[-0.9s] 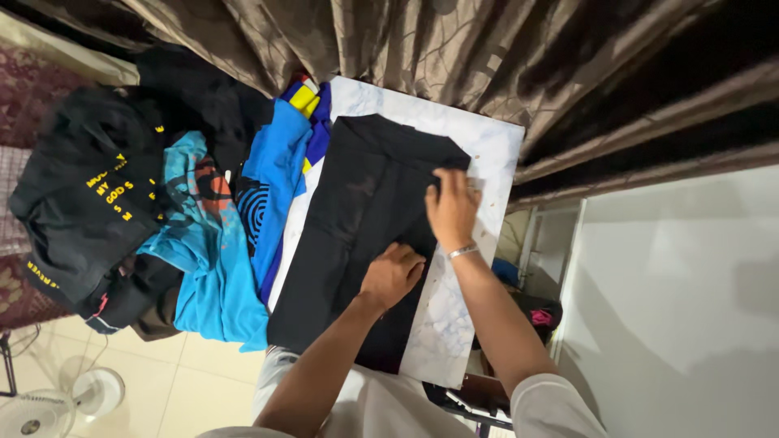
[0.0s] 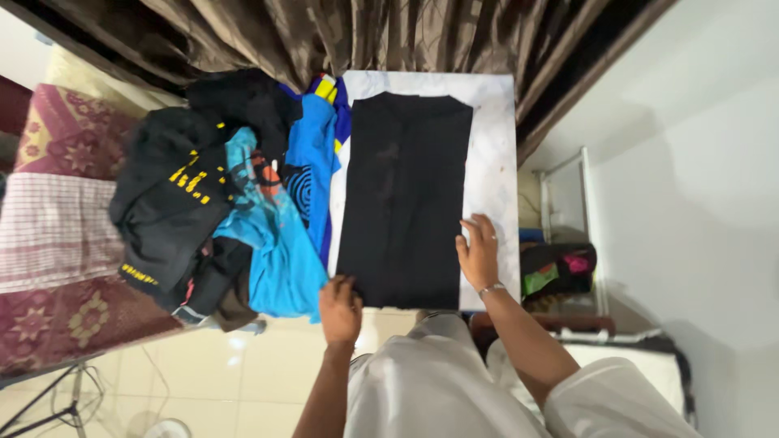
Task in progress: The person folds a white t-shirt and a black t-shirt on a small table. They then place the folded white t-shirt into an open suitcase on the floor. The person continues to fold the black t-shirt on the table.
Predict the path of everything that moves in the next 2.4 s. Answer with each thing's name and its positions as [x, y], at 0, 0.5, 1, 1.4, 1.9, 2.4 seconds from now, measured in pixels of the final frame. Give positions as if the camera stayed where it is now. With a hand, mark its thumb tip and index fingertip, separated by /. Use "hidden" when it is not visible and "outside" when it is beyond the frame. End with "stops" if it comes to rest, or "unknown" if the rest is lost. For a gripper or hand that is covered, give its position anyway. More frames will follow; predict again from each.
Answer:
black t-shirt: [404, 213] [404, 213] [405, 198] [404, 205] [401, 240] [402, 238]
left hand: [353, 294]/[352, 277] [341, 339]/[331, 320] [357, 319]/[349, 308] [347, 351]/[344, 344] [328, 396]/[340, 379] [339, 373]/[335, 366]
right hand: [460, 236]/[463, 220] [451, 331]/[459, 321] [434, 331]/[443, 322] [434, 361]/[438, 348] [450, 400]/[440, 384] [454, 369]/[457, 363]

